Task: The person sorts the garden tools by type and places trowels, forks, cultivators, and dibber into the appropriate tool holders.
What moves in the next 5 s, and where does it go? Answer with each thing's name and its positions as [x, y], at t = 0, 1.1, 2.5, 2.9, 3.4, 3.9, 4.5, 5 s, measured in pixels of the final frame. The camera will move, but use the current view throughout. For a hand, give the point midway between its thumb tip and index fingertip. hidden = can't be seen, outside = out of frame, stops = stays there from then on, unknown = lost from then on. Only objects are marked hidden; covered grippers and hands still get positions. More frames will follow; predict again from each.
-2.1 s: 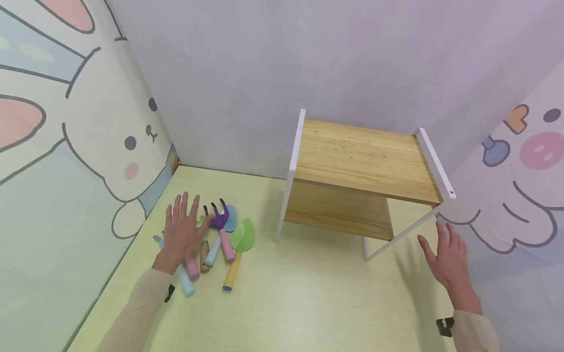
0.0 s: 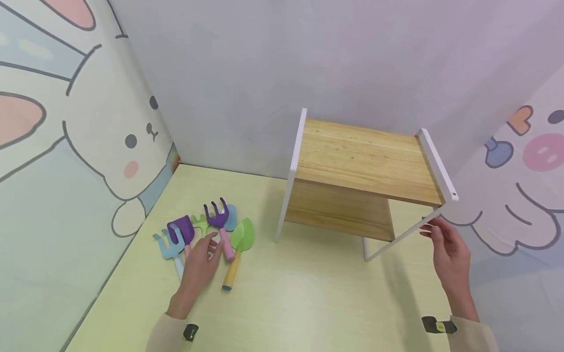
green trowel with yellow handle: [239, 251] [239, 251] [247, 254] [253, 254] [249, 246] [248, 239] [247, 235] [249, 233]
left hand: [217, 240] [234, 259] [246, 270] [249, 269] [247, 261] [245, 256] stops
right hand: [437, 226] [431, 225] [420, 230] stops

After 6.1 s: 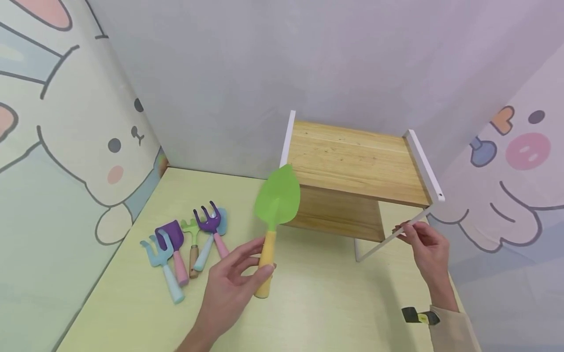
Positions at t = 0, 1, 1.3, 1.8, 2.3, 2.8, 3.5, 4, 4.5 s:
green trowel with yellow handle: [271, 231] [306, 205] [318, 199] [331, 188] [342, 176] [355, 166] [368, 160] [378, 161] [383, 161]
left hand: [266, 257] [303, 231] [315, 224] [331, 211] [346, 195] [359, 183] [378, 174] [388, 177] [387, 173]

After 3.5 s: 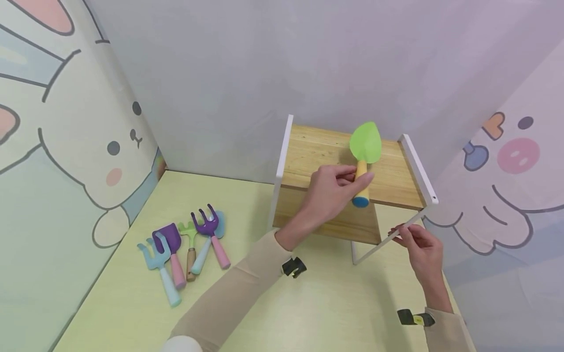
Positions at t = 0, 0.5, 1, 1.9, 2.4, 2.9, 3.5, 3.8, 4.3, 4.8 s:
green trowel with yellow handle: [363, 162] [372, 163] [377, 163] [383, 162] stops
left hand: [373, 176] [383, 179] [382, 175] [394, 180] [399, 174] [395, 165] [383, 185] [369, 201] [339, 217] [314, 229]

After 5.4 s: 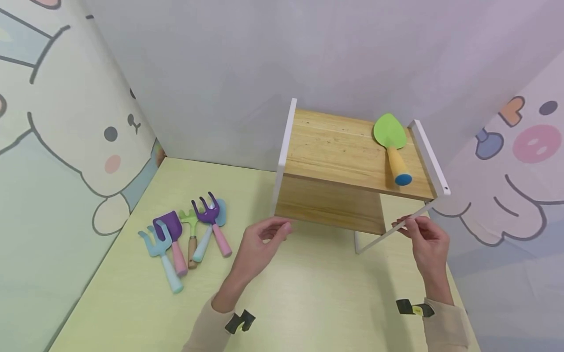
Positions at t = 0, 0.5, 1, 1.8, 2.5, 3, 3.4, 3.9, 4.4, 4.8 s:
left hand: [291, 228] [268, 231] [246, 233] [222, 237] [215, 239] stops

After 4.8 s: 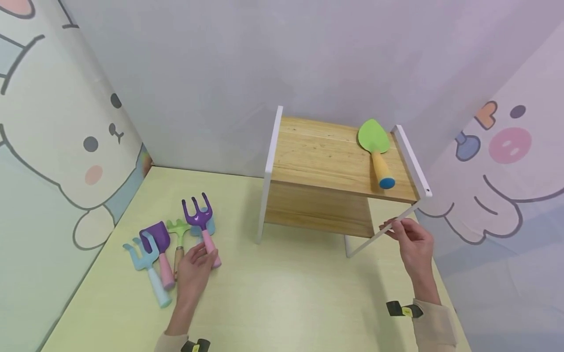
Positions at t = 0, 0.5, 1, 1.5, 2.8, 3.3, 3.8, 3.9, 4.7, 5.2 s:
purple garden fork with pink handle: [204, 229] [207, 229] [214, 230] [219, 235] [265, 255] [279, 248] [293, 236] [297, 234] [309, 214] [320, 205]
left hand: [206, 249] [209, 252] [215, 256] [219, 263] [258, 284] [273, 279] [289, 266] [291, 263] [305, 241] [318, 231]

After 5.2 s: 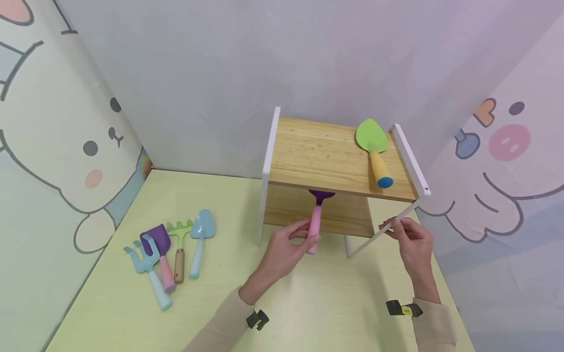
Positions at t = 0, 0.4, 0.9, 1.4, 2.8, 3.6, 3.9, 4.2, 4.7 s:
purple garden fork with pink handle: [318, 205] [325, 202] [332, 196] [337, 197] [347, 197] stops
left hand: [317, 231] [326, 226] [336, 219] [343, 213] [356, 216] [354, 212] [351, 213] [350, 214] [344, 222]

